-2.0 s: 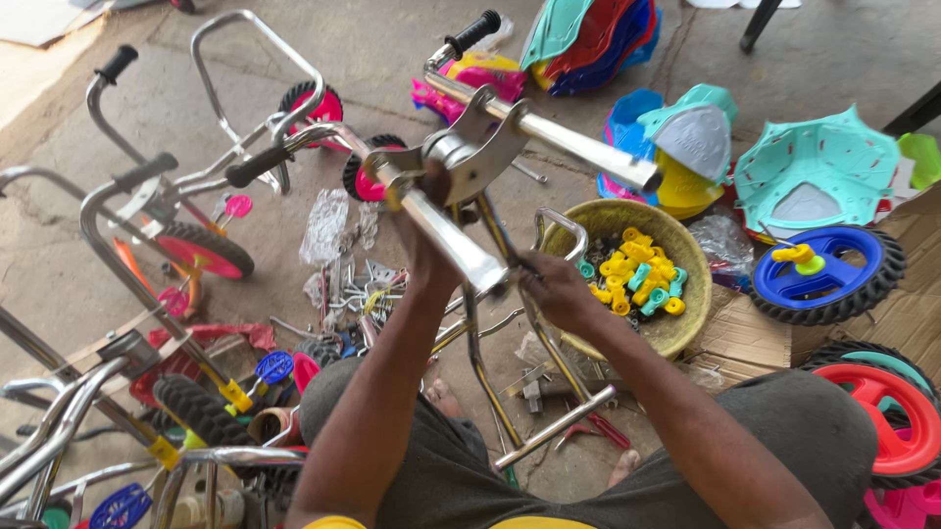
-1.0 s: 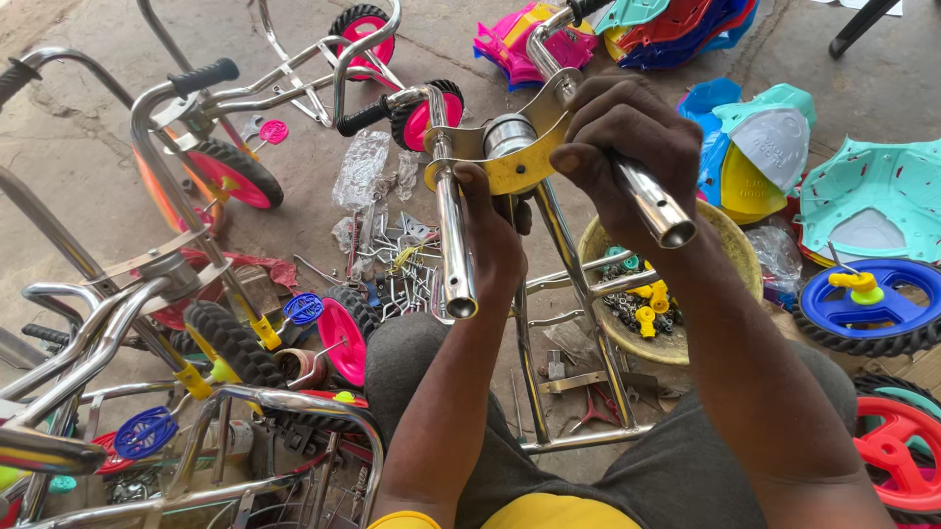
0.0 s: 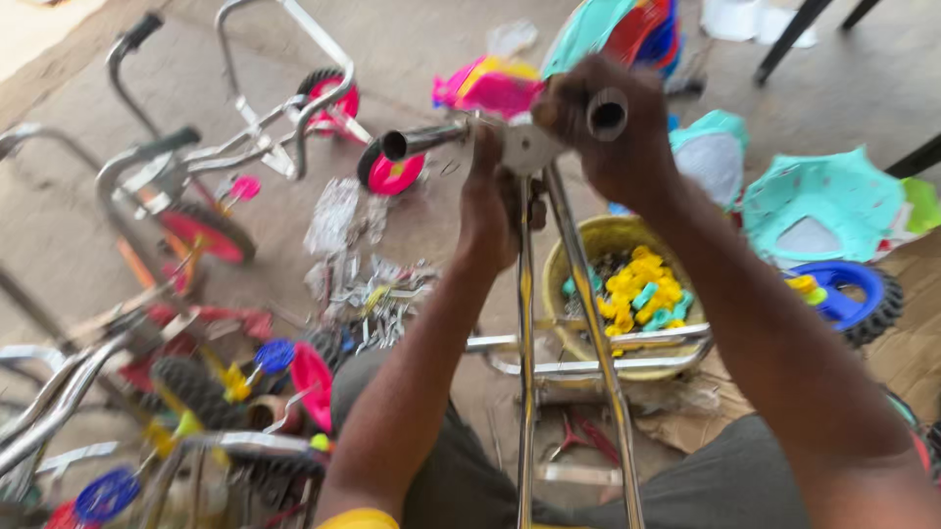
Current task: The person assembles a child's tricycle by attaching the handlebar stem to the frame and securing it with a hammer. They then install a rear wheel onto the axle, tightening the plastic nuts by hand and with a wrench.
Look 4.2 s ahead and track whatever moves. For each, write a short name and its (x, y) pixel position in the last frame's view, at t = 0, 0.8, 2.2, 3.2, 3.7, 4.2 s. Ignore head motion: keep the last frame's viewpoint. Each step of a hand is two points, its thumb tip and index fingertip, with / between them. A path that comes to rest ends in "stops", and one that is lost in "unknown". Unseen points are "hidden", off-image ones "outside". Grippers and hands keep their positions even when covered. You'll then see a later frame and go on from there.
chrome tricycle frame with handlebar fork: (535, 169) (602, 161) (570, 152) (557, 171) (602, 163) (745, 198)
left hand: (479, 116)/(531, 144) (589, 96)/(563, 102) (521, 96)/(509, 84) (503, 129)/(515, 126) (583, 87)/(526, 71) (755, 130)/(716, 110)
right hand: (551, 94)/(571, 93) (652, 167)/(658, 162) (613, 172)/(625, 154) (602, 179)/(596, 158) (622, 202)/(594, 210) (729, 265)/(712, 258)

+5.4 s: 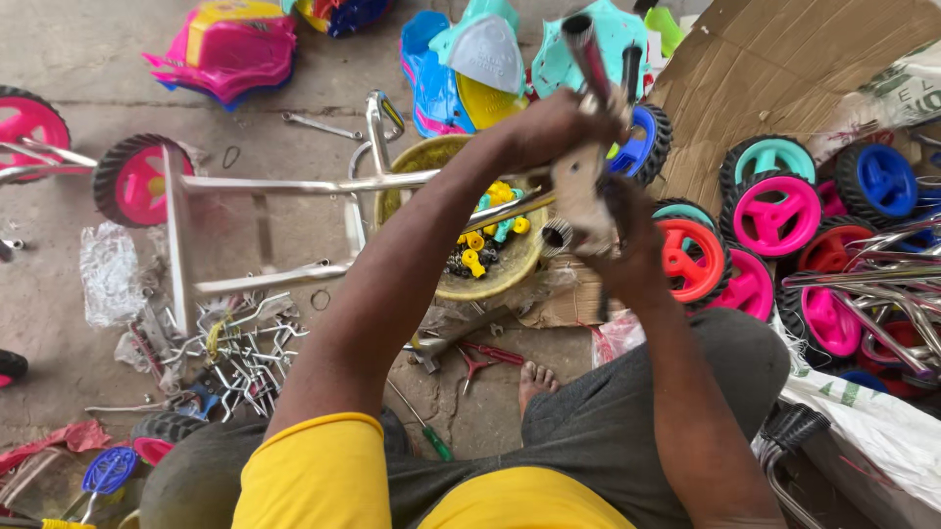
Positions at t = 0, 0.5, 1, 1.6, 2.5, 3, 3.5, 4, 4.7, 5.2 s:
chrome tricycle frame with handlebar fork: (544, 198) (472, 219) (475, 260) (481, 254) (486, 267) (485, 270) (492, 272) (501, 287) (504, 292) (501, 295)
left hand: (617, 137)/(608, 139) (482, 197)/(454, 171) (435, 244)/(457, 230) (443, 258)/(474, 248) (430, 270)/(479, 258) (432, 277)/(481, 263) (424, 278)/(474, 256) (417, 278)/(471, 257) (417, 280)/(470, 262) (417, 284)/(470, 266)
right hand: (568, 247)/(615, 175) (506, 269)/(520, 215) (522, 298)/(525, 254) (498, 219)/(508, 204) (499, 204)/(516, 229) (496, 210)/(508, 230) (492, 231)/(505, 204) (555, 282)/(536, 285) (553, 286)/(544, 286) (552, 291)/(538, 291)

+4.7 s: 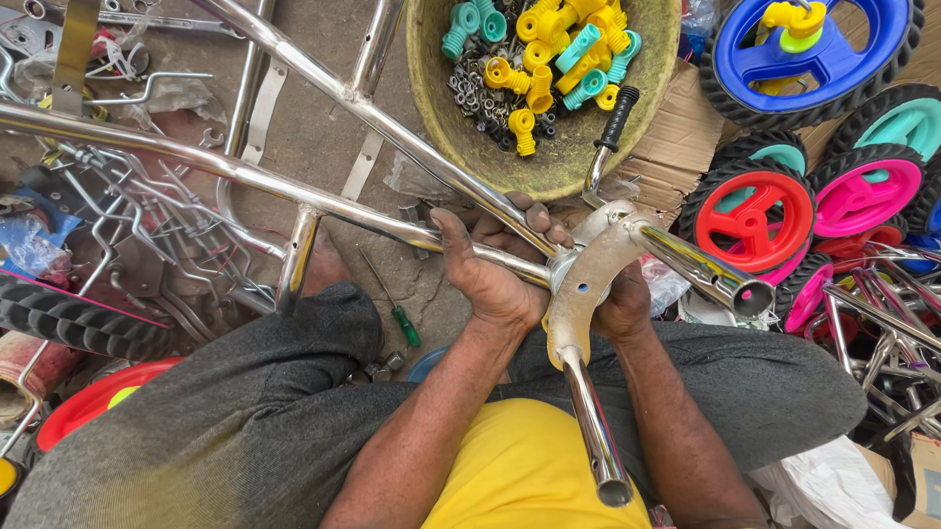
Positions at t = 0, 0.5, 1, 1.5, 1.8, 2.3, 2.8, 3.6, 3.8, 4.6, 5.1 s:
chrome tricycle frame with handlebar fork: (550, 264) (543, 264) (542, 265) (542, 264) (539, 270) (542, 267) (553, 259) (483, 204) (486, 194) (447, 208) (444, 180)
hammer with wooden handle: hidden hidden hidden hidden hidden hidden hidden hidden (576, 286) (603, 303) (634, 319)
left hand: (426, 218)/(524, 207) (423, 221)/(519, 210) (412, 222)/(512, 206) (413, 223)/(513, 201) (419, 219)/(512, 201) (418, 218)/(515, 202) (435, 205)/(529, 196) (393, 136)/(465, 124) (406, 134)/(459, 119) (387, 141)/(427, 123) (412, 148)/(445, 125)
right hand: (609, 262)/(590, 244) (605, 268)/(577, 244) (589, 297)/(560, 278) (587, 294)/(565, 269) (578, 287)/(560, 261) (590, 292)/(554, 287) (577, 254)/(597, 242) (475, 257)/(468, 242) (552, 278)/(545, 260) (606, 282)/(581, 265) (628, 305)/(586, 253)

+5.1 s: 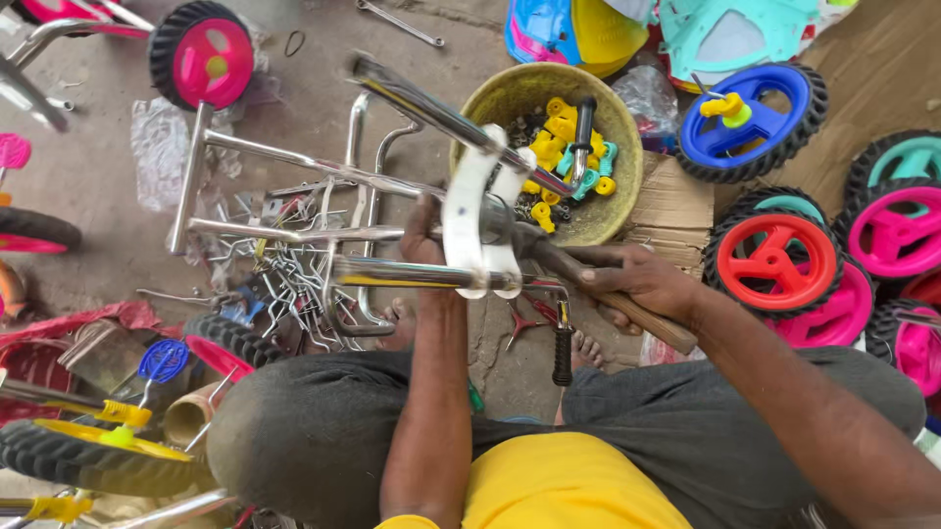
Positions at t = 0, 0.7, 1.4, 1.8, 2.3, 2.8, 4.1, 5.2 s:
chrome tricycle frame with handlebar fork: (448, 220) (527, 226) (513, 226) (518, 224) (519, 222) (518, 214) (513, 223) (505, 229)
hammer with wooden handle: (588, 279) (622, 288) (633, 241) (610, 260) (612, 272) (606, 266) (596, 251) (636, 259)
left hand: (425, 202)/(444, 189) (495, 217)/(499, 193) (475, 211)/(492, 193) (478, 206)/(492, 190) (483, 204)/(497, 189) (487, 202)/(499, 186) (493, 221)/(502, 196) (482, 219)/(494, 198)
right hand: (584, 273)/(557, 253) (615, 295)/(614, 268) (618, 264)/(619, 245) (593, 267)/(609, 248) (593, 280)/(604, 264) (606, 278)/(620, 260) (602, 257)/(613, 230) (625, 271)/(630, 259)

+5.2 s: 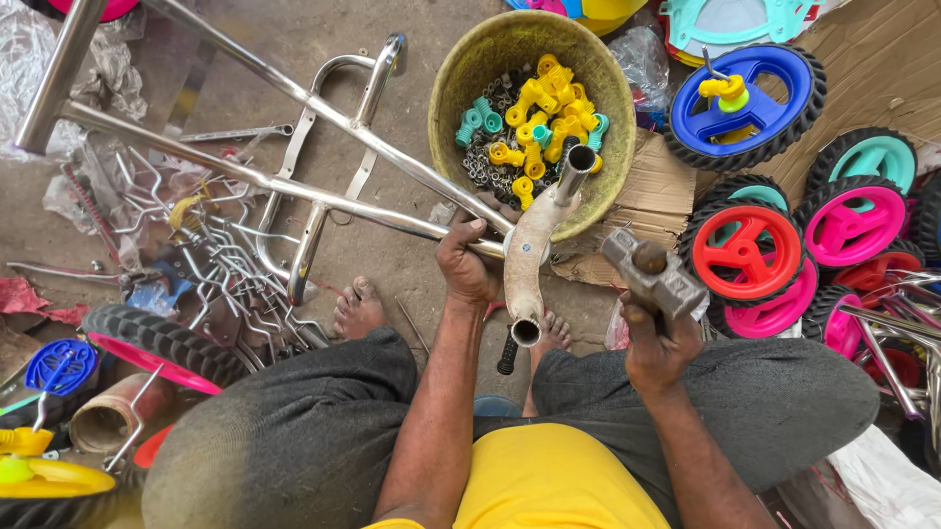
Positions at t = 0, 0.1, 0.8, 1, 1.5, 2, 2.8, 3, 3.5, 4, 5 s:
chrome tricycle frame with handlebar fork: (503, 240) (504, 237) (477, 221) (479, 223) (486, 242) (501, 223) (508, 225) (503, 228) (509, 235) (494, 225) (492, 219)
hammer with wooden handle: (647, 291) (647, 298) (569, 310) (567, 310) (580, 336) (638, 325) (654, 296) (595, 251) (666, 298) (625, 278) (611, 282)
left hand: (477, 225)/(493, 201) (476, 219)/(495, 199) (456, 205)/(471, 187) (467, 208)/(486, 190) (474, 223)/(495, 190) (491, 196)/(524, 206) (500, 205)/(514, 209) (502, 207)/(522, 213) (504, 217)/(523, 215) (492, 212)/(518, 214) (485, 208)/(510, 204)
right hand: (634, 304)/(639, 288) (631, 312)/(628, 294) (563, 265)/(539, 274) (567, 269)/(541, 281) (574, 283)/(553, 309) (606, 349)/(632, 313) (617, 292)/(625, 272) (584, 283)/(612, 249) (637, 307)/(637, 281) (605, 293)/(609, 272) (608, 272)/(597, 261)

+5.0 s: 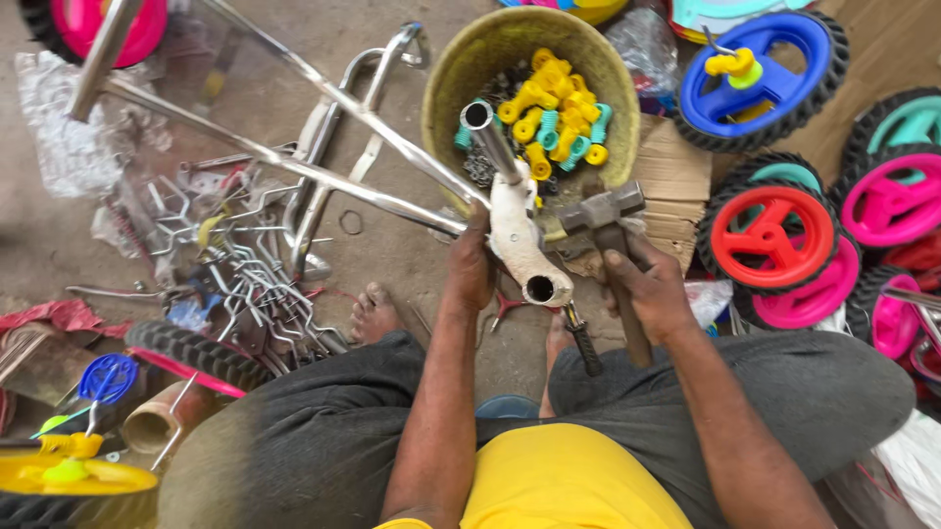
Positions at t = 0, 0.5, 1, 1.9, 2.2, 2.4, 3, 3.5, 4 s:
chrome tricycle frame with handlebar fork: (488, 217) (451, 228) (450, 230) (445, 214) (439, 210) (435, 206) (399, 213) (431, 228) (434, 238)
hammer with wooden handle: (617, 264) (574, 296) (572, 289) (563, 277) (580, 294) (559, 279) (587, 283) (551, 309) hidden
left hand: (477, 208)/(505, 200) (438, 229)/(454, 223) (433, 224)/(457, 219) (436, 215)/(445, 199) (427, 221)/(433, 198) (421, 218)/(436, 194) (392, 219)/(402, 204) (426, 223)/(457, 212) (427, 232)/(449, 246)
right hand: (611, 256)/(601, 244) (553, 270)/(564, 303) (546, 262)/(544, 287) (543, 257)/(538, 279) (552, 266)/(533, 287) (531, 264)/(524, 287) (566, 306)/(557, 247) (538, 313)/(535, 296) (510, 319)/(506, 290)

